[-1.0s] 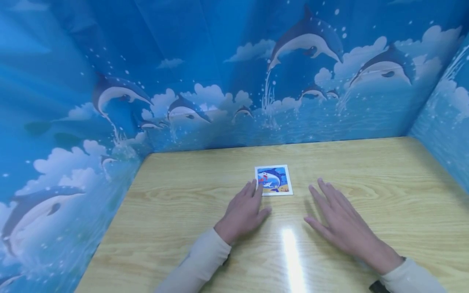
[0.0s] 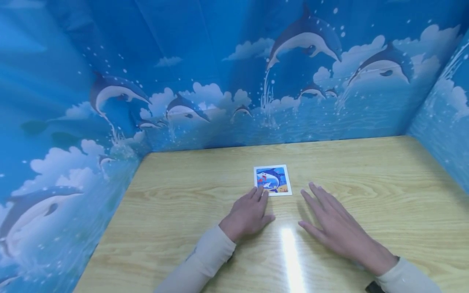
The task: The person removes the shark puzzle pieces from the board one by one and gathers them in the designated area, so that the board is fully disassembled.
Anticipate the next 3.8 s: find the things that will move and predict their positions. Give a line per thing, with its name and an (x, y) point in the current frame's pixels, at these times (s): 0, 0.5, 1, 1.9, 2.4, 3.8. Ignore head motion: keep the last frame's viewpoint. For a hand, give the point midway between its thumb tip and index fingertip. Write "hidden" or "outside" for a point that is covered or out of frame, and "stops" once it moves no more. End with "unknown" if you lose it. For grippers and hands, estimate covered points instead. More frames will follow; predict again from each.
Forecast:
white shark puzzle board: (273, 181) (273, 185) (272, 189) (272, 196) stops
right hand: (301, 207) (297, 206) (289, 203) (272, 206) (270, 206) unknown

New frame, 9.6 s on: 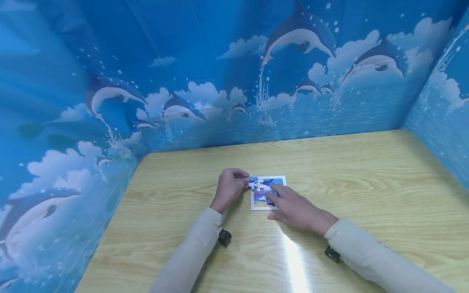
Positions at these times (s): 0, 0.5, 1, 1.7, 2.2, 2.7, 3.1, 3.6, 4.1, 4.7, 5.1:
blue and white corner puzzle piece: (254, 182) (238, 184) (228, 186) stops
left hand: (249, 179) (233, 181) (223, 183) (223, 184) (226, 182) (244, 185) (254, 190) (260, 193) stops

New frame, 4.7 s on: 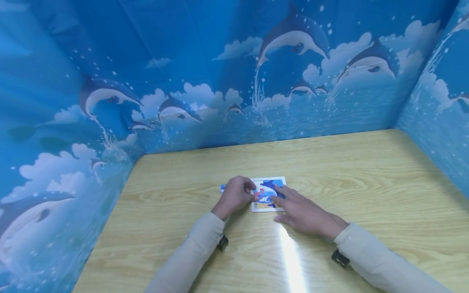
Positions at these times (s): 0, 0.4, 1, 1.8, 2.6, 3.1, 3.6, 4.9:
red and blue edge puzzle piece: (260, 195) (261, 194) (260, 193) (254, 194) (240, 197) (232, 198) (227, 199) (226, 198)
left hand: (257, 194) (257, 193) (256, 191) (249, 190) (234, 192) (226, 195) (221, 197) (221, 195)

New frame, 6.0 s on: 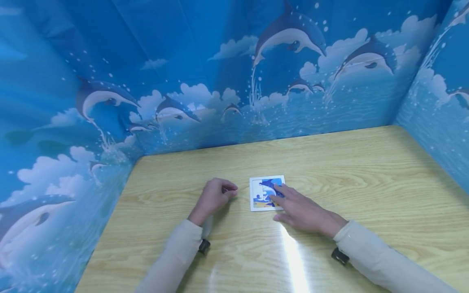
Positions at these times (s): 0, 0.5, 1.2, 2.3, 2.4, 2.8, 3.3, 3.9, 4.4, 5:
yellow and blue corner puzzle piece: (259, 203) (259, 203) (259, 203) (259, 203) (259, 203) (259, 203) (259, 203) (246, 204) (229, 204) (223, 210)
left hand: (236, 191) (249, 196) (256, 202) (257, 202) (257, 201) (256, 200) (255, 199) (242, 200) (225, 201) (218, 206)

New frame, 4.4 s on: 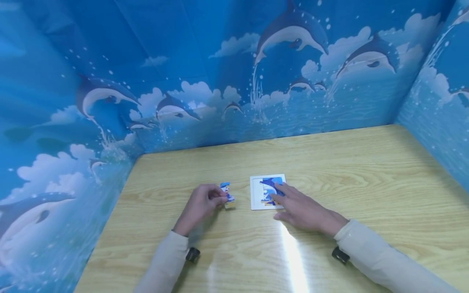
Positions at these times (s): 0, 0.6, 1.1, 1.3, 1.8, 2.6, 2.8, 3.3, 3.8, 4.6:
left hand: (225, 200) (219, 204) (219, 207) (219, 207) (220, 207) (222, 203) (228, 199) (248, 190) (258, 187) (262, 188)

